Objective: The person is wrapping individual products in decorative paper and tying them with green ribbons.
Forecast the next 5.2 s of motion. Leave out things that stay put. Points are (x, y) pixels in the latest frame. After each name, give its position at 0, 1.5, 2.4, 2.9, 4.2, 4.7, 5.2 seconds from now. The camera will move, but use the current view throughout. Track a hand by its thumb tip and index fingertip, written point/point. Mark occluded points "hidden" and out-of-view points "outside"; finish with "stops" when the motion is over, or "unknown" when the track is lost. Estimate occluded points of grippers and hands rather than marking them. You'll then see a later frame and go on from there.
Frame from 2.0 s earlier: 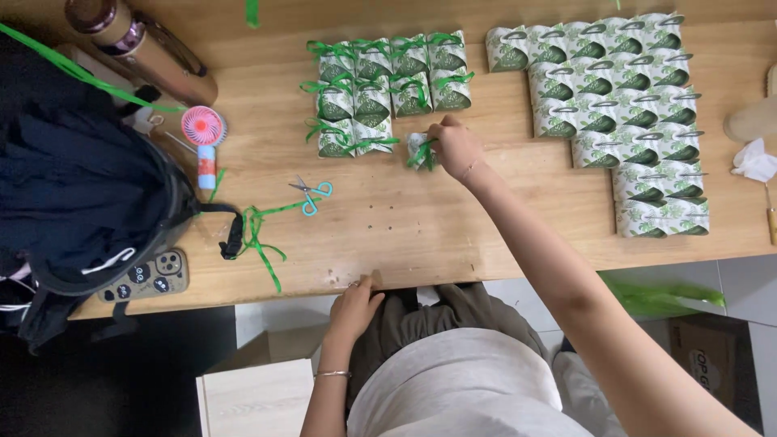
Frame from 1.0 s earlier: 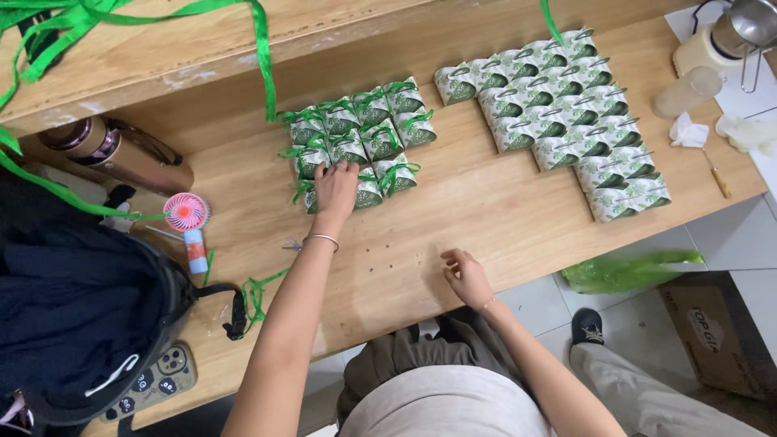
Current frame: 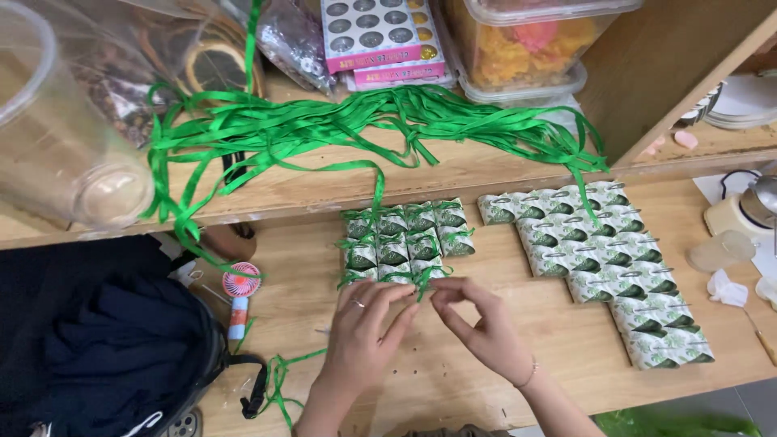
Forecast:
leaf-patterned gift box: (546, 260) (546, 260) (564, 270) (538, 342) (463, 352) (477, 382) (477, 382)
green satin ribbon: (421, 280) (547, 343) (590, 398) (596, 376) (510, 365) (460, 349) (468, 365)
left hand: (411, 310)/(406, 288) (320, 260)/(317, 239) (533, 280)/(527, 268) (499, 349)/(489, 351) (446, 342)/(440, 340) (408, 307)/(405, 309) (431, 308)/(413, 286)
right hand: (440, 310)/(436, 286) (643, 417)/(625, 403) (657, 399)/(654, 408) (601, 330)/(591, 335) (456, 357)/(455, 351) (503, 378)/(502, 374) (543, 381)/(536, 370)

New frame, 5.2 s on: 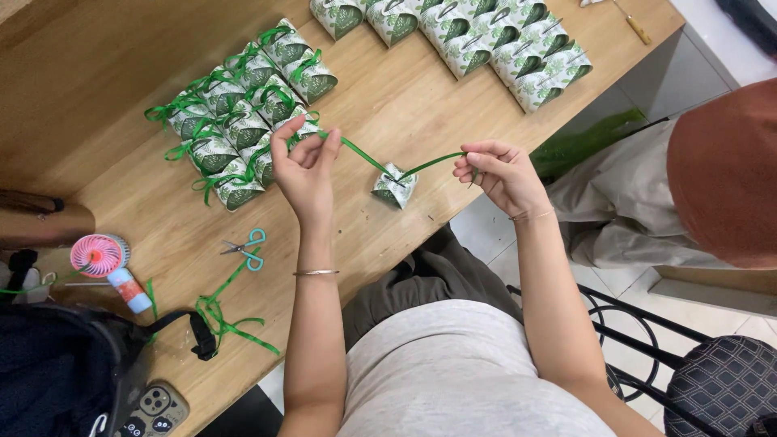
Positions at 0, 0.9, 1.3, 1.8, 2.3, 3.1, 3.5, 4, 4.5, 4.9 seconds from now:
green satin ribbon: (399, 177) (415, 156) (414, 157) (419, 160) (413, 154) (418, 164) (398, 167) (410, 189) (398, 184) (394, 166)
left hand: (335, 136)/(303, 121) (410, 154)/(390, 125) (414, 163)/(392, 129) (416, 174)/(416, 159) (407, 154)/(403, 161) (408, 159)/(416, 168) (322, 161)/(324, 166) (294, 243)/(295, 242) (287, 248)/(293, 248) (400, 193)/(385, 179)
right hand: (475, 156)/(466, 148) (438, 146)/(429, 153) (416, 179)/(414, 169) (425, 167)/(421, 166) (412, 170)/(426, 143) (436, 166)/(434, 167) (469, 165)/(471, 171) (511, 127)/(518, 132) (493, 118)/(501, 89) (411, 181)/(395, 168)

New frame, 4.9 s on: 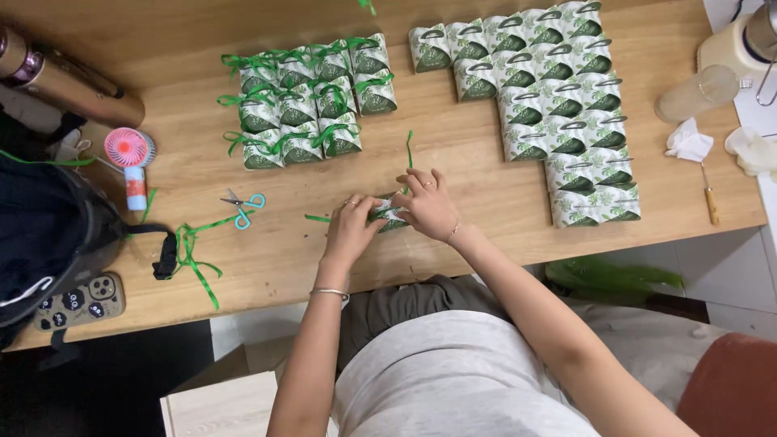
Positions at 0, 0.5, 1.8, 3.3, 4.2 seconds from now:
leaf-patterned gift box: (391, 211) (390, 214) (382, 207) (422, 207) (421, 207)
green satin ribbon: (395, 198) (390, 211) (398, 205) (430, 192) (424, 197)
left hand: (385, 222)/(378, 204) (364, 214)/(368, 216) (378, 198)/(380, 199) (428, 193)/(425, 190) (420, 196)/(423, 191)
right hand: (402, 217)/(393, 199) (416, 214)/(420, 214) (423, 185)/(420, 196) (432, 194)/(431, 191) (429, 187)/(428, 188)

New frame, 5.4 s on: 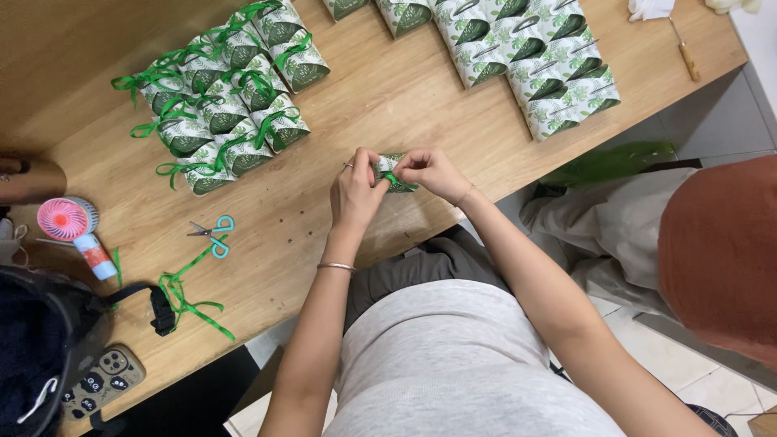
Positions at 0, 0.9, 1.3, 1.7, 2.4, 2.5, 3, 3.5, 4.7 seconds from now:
green satin ribbon: (392, 180) (391, 177) (403, 180) (396, 180) (390, 173) (389, 171) (395, 163) (392, 162) (398, 158)
left hand: (386, 180)/(372, 161) (401, 191)/(378, 176) (419, 197)/(402, 196) (426, 200)/(416, 199) (397, 200)/(393, 203) (390, 190)/(379, 190) (404, 167)/(393, 161) (401, 168)/(392, 164) (395, 168)/(389, 164)
right hand: (401, 174)/(396, 175) (399, 166)/(399, 166) (385, 155)/(384, 150) (367, 161)/(366, 152) (407, 153)/(414, 152) (412, 174)/(419, 167) (404, 158)/(409, 154) (404, 158)/(409, 135) (430, 166)/(437, 165)

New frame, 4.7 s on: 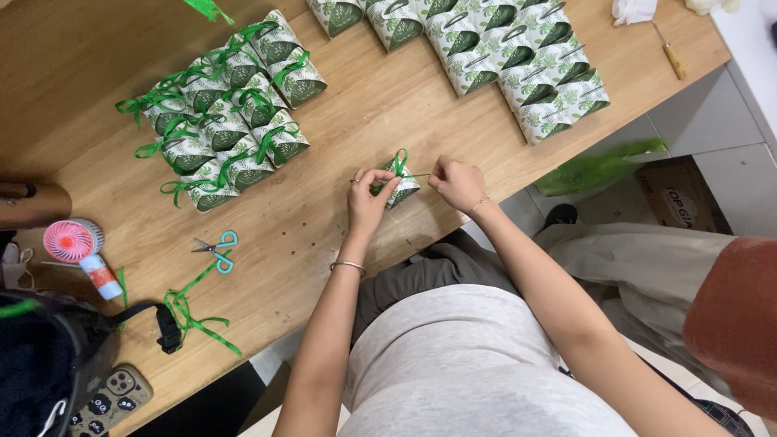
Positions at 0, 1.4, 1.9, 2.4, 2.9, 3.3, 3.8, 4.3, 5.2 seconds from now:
leaf-patterned gift box: (397, 181) (392, 189) (394, 168) (310, 125) (329, 116) stops
green satin ribbon: (401, 171) (389, 190) (388, 159) (307, 121) (325, 108) stops
left hand: (399, 180)/(392, 177) (375, 195)/(373, 193) (374, 255)/(373, 249) (370, 299)/(365, 294) (373, 251)/(368, 244) (312, 248)/(307, 241) outside outside outside
right hand: (432, 178)/(439, 176) (414, 182)/(412, 179) (402, 160)/(398, 152) (328, 142)/(307, 98) unknown

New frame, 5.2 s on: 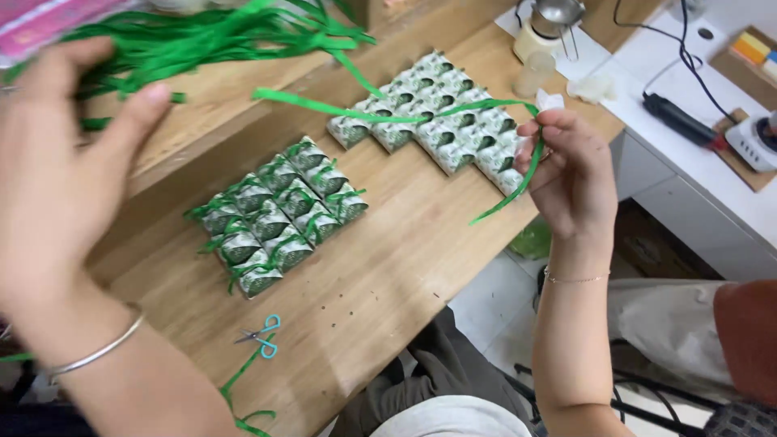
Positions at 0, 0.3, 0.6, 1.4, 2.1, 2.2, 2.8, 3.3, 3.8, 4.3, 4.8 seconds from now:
leaf-patterned gift box: (452, 166) (452, 166) (452, 166) (461, 175) (423, 249) (422, 251) (415, 261) stops
green satin ribbon: (449, 112) (483, 195) (510, 224) (530, 213) (475, 251) (476, 256) (429, 262) (418, 258) (421, 255) (425, 247) (436, 237)
right hand: (557, 132)/(548, 119) (551, 215)/(551, 188) (537, 207)/(526, 214) (541, 192)/(531, 194) (427, 255)/(425, 254) (424, 258)/(423, 258) (425, 270)/(421, 263) (456, 271)/(456, 269) (469, 267)/(470, 267) (462, 237)/(448, 231) (450, 212)/(441, 213)

